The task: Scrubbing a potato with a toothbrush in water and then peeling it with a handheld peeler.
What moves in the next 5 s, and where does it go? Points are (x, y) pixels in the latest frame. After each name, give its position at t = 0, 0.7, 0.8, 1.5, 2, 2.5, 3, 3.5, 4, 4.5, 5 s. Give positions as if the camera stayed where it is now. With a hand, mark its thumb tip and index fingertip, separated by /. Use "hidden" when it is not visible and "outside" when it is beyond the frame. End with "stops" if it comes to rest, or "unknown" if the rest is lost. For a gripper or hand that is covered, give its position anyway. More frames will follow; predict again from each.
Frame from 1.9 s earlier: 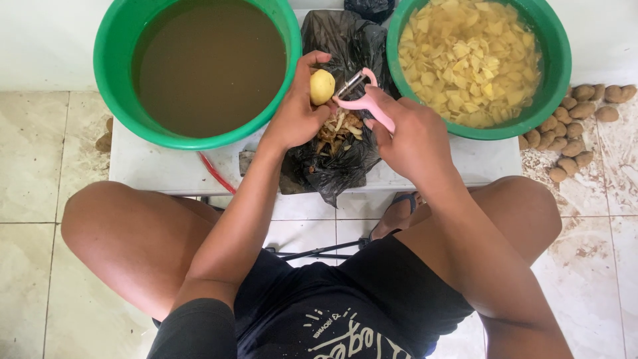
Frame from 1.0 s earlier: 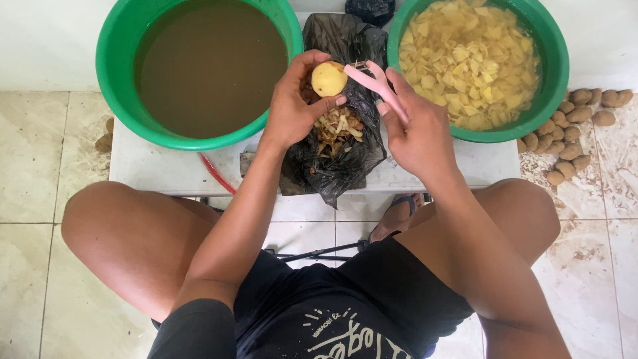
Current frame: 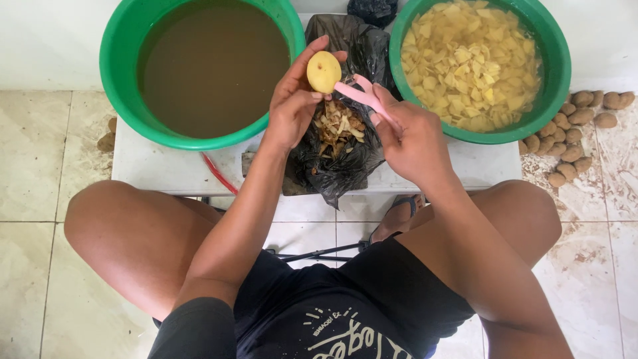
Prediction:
small yellow potato: (324, 73) (323, 88) (321, 86) (319, 80) (318, 77) (319, 80) (317, 79) (313, 80) (303, 75) (299, 88) (314, 97)
pink Y-shaped peeler: (371, 101) (347, 108) (345, 106) (342, 109) (346, 112) (348, 105) (343, 107) (339, 112) (339, 117) (363, 105) (368, 113)
left hand: (321, 96)/(327, 42) (304, 68)/(330, 71) (302, 68)/(329, 66) (305, 70)/(319, 60) (306, 69)/(319, 58) (307, 70)/(321, 56) (304, 70)/(317, 59) (299, 74)/(311, 61) (283, 68)/(295, 55) (323, 79)/(317, 79) (338, 94)/(338, 94)
right hand: (379, 117)/(375, 85) (353, 129)/(349, 98) (349, 130)/(348, 98) (343, 135)/(346, 100) (349, 136)/(348, 102) (351, 129)/(352, 96) (346, 135)/(349, 101) (342, 139)/(346, 105) (346, 141)/(341, 106) (373, 127)/(370, 90) (379, 135)/(372, 99)

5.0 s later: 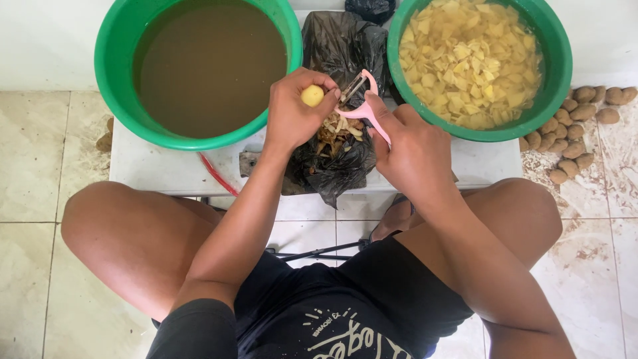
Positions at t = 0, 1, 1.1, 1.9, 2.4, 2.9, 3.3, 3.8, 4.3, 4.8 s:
small yellow potato: (311, 96) (314, 104) (313, 106) (309, 72) (322, 92) (311, 100) (313, 105) (317, 99) (323, 94) (326, 91)
pink Y-shaped peeler: (366, 111) (378, 110) (382, 109) (383, 86) (379, 88) (387, 88) (383, 100) (349, 102) (353, 105) (363, 98)
left hand: (335, 92)/(335, 92) (333, 106)/(327, 110) (328, 107)/(326, 111) (287, 54)/(320, 49) (319, 77)/(326, 67) (309, 80)/(342, 70) (314, 90)/(342, 76) (314, 71)/(336, 92) (311, 64)/(334, 83) (328, 115)/(342, 74)
right hand: (377, 133)/(370, 97) (389, 133)/(379, 101) (393, 133)/(383, 100) (385, 109)/(396, 71) (388, 110)/(389, 74) (392, 108)/(395, 76) (389, 119)/(388, 91) (357, 123)/(352, 94) (365, 125)/(356, 96) (374, 117)/(366, 90)

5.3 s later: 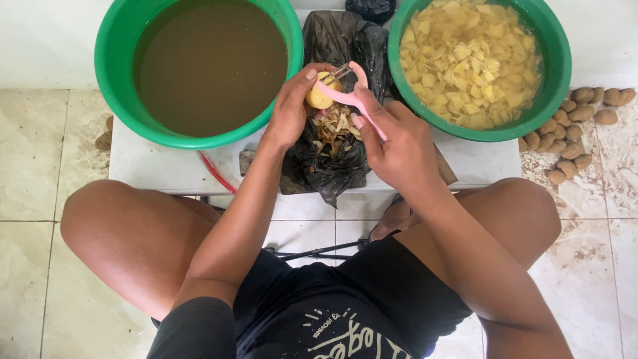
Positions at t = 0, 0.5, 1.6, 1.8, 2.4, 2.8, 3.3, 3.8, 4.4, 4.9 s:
small yellow potato: (320, 91) (314, 95) (318, 89) (313, 91) (302, 88) (317, 89) (306, 88) (301, 92) (294, 89) (302, 83)
pink Y-shaped peeler: (354, 99) (333, 106) (339, 98) (332, 103) (324, 113) (336, 100) (322, 110) (320, 115) (316, 121) (327, 110)
left hand: (315, 71)/(335, 75) (300, 64)/(320, 86) (302, 60)/(318, 90) (300, 64)/(312, 89) (276, 66)/(306, 76) (300, 66)/(320, 85) (286, 71)/(310, 77) (276, 75)/(306, 80) (268, 72)/(292, 73) (286, 71)/(311, 66)
right hand: (361, 119)/(357, 89) (340, 129)/(338, 97) (345, 122)/(345, 90) (338, 128)/(336, 96) (327, 138)/(327, 106) (342, 125)/(342, 93) (326, 135)/(327, 103) (321, 140)/(321, 107) (318, 144)/(313, 113) (334, 133)/(333, 104)

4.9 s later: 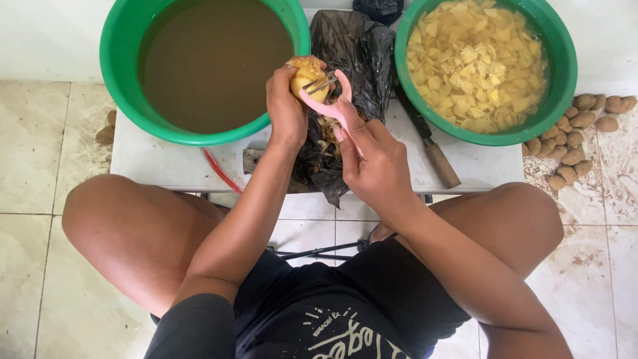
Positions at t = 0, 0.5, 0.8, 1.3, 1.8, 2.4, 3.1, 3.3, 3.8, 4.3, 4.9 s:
small yellow potato: (310, 82) (304, 86) (304, 86) (297, 79) (314, 88) (315, 87) (318, 92) (316, 92) (316, 88) (307, 84) (315, 83)
pink Y-shaped peeler: (335, 110) (326, 117) (327, 118) (331, 121) (383, 108) (345, 103) (341, 106) (339, 108) (337, 107) (334, 116) (342, 104)
left hand: (294, 70)/(319, 65) (283, 71)/(305, 76) (288, 71)/(309, 74) (274, 55)/(296, 60) (335, 76)/(328, 86) (305, 58)/(325, 73) (307, 61)/(322, 77) (305, 59)/(318, 76) (298, 57)/(312, 73) (289, 55)/(301, 67) (291, 58)/(319, 69)
right hand: (342, 133)/(342, 104) (330, 141)/(328, 110) (331, 142)/(330, 111) (339, 142)/(334, 115) (393, 122)/(384, 100) (352, 126)/(351, 94) (349, 129)/(348, 96) (347, 130)/(344, 98) (343, 131)/(344, 98) (339, 138)/(339, 106) (347, 128)/(350, 96)

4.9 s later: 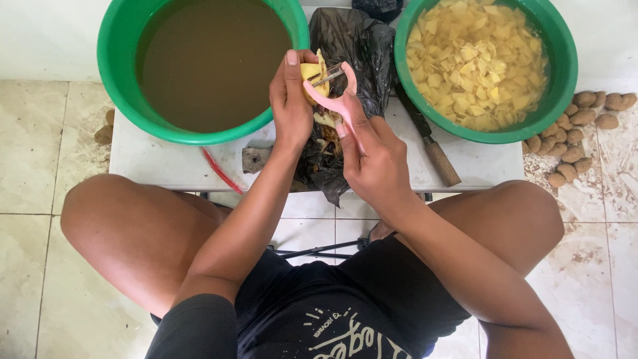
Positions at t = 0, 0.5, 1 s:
small yellow potato: (314, 82) (302, 86) (302, 85)
pink Y-shaped peeler: (341, 104) (328, 112) (330, 116)
left hand: (289, 57)/(317, 68) (271, 70)/(302, 73) (271, 68)/(302, 73)
right hand: (346, 127)/(349, 95) (331, 136)/(334, 103) (332, 139)/(335, 105)

